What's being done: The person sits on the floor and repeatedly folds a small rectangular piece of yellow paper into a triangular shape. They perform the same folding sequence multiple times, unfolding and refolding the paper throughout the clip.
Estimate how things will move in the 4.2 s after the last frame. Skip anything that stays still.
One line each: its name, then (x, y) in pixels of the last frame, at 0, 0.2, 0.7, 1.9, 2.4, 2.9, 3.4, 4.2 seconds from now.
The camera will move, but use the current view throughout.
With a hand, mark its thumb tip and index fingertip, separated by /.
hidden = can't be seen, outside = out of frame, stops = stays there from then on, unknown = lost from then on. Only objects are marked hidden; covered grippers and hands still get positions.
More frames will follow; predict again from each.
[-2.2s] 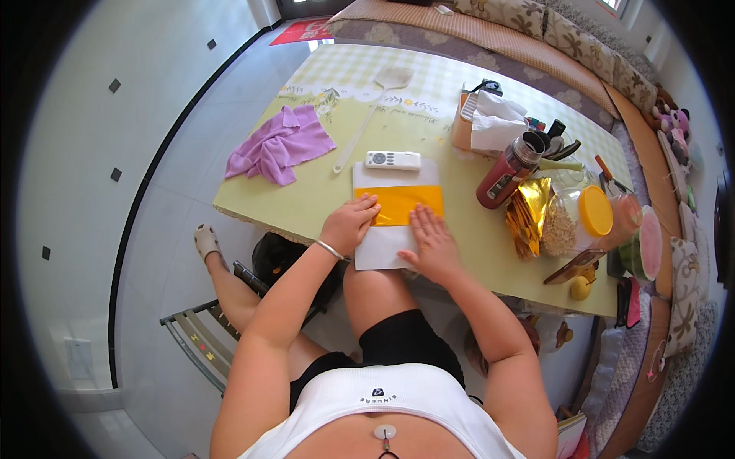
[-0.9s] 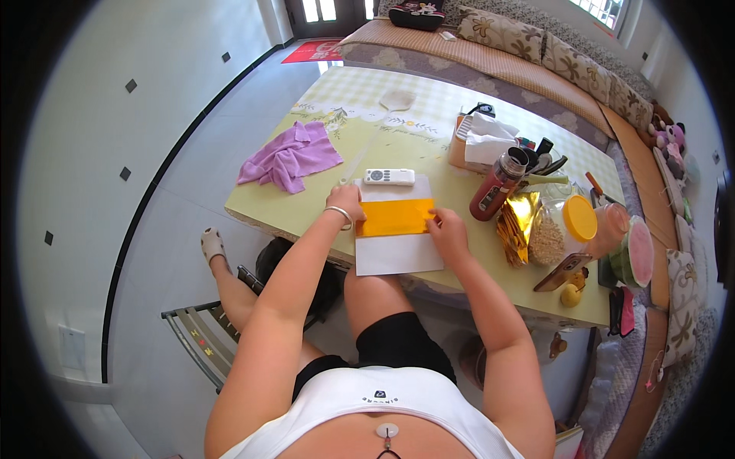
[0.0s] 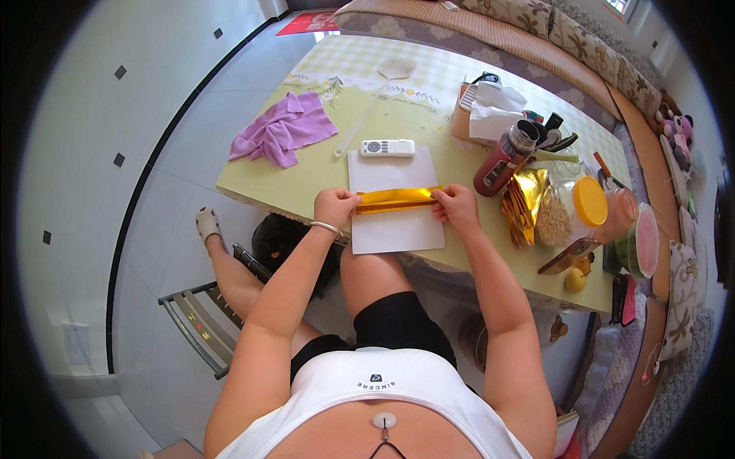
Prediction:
left hand: (359, 197)/(357, 203) (361, 205)/(352, 206) (368, 206)/(379, 193) (377, 228)/(381, 212) (394, 234)/(395, 207) (426, 243)/(427, 202) (421, 238)/(413, 203) (384, 209)/(378, 207)
right hand: (434, 191)/(436, 199) (434, 195)/(437, 204) (432, 199)/(440, 197) (424, 227)/(424, 204) (441, 202)/(444, 195) (437, 201)/(442, 200) (423, 224)/(432, 192) (416, 205)/(417, 205)

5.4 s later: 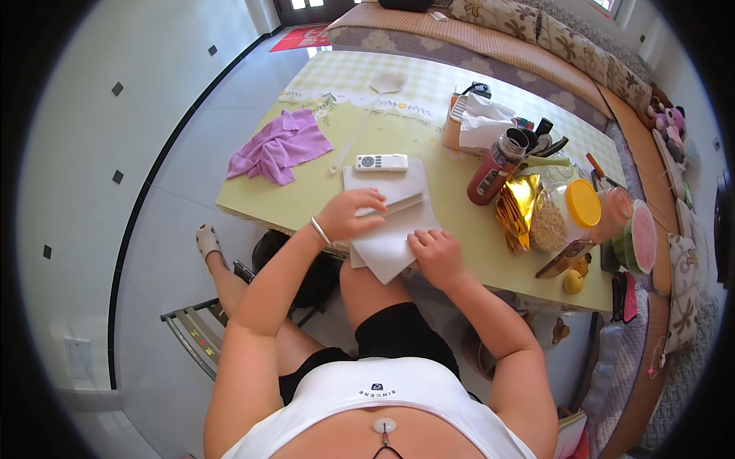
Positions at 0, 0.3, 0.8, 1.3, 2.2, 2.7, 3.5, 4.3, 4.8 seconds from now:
gold foil paper with white back: (390, 234) (390, 225) (394, 230) (394, 226) (393, 226) (393, 225) (381, 211) (377, 209) (380, 224)
left hand: (374, 220)/(384, 211) (371, 265)/(378, 249) (366, 236)/(364, 233) (381, 234)/(381, 211) (403, 268)/(395, 224) (369, 255)/(370, 218) (404, 237)/(398, 234) (396, 228)/(387, 234) (346, 241)/(357, 234)
right hand: (418, 250)/(414, 240) (405, 253)/(405, 249) (420, 229)/(424, 230) (420, 223)/(428, 221) (414, 228)/(421, 203) (414, 250)/(416, 224) (418, 227)/(419, 220) (396, 254)/(403, 218) (403, 266)/(392, 241)

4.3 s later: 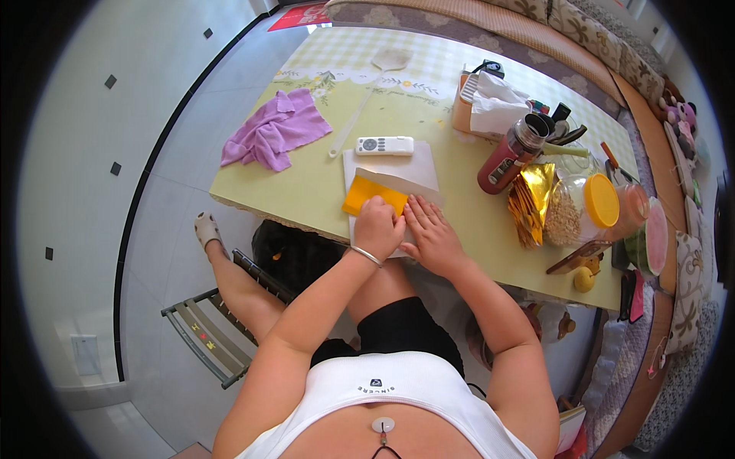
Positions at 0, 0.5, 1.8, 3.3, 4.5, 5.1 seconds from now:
gold foil paper with white back: (380, 196) (383, 213) (395, 209) (394, 218) (397, 241) (388, 228)
left hand: (400, 217)/(391, 223) (347, 231)/(358, 224) (365, 209)/(357, 210) (383, 219)/(386, 210) (356, 253)/(355, 248) (342, 239)/(341, 234)
right hand: (400, 245)/(408, 206) (408, 258)/(396, 231) (389, 227)/(396, 225) (400, 224)/(405, 197) (436, 251)/(441, 245) (435, 240)/(434, 237)

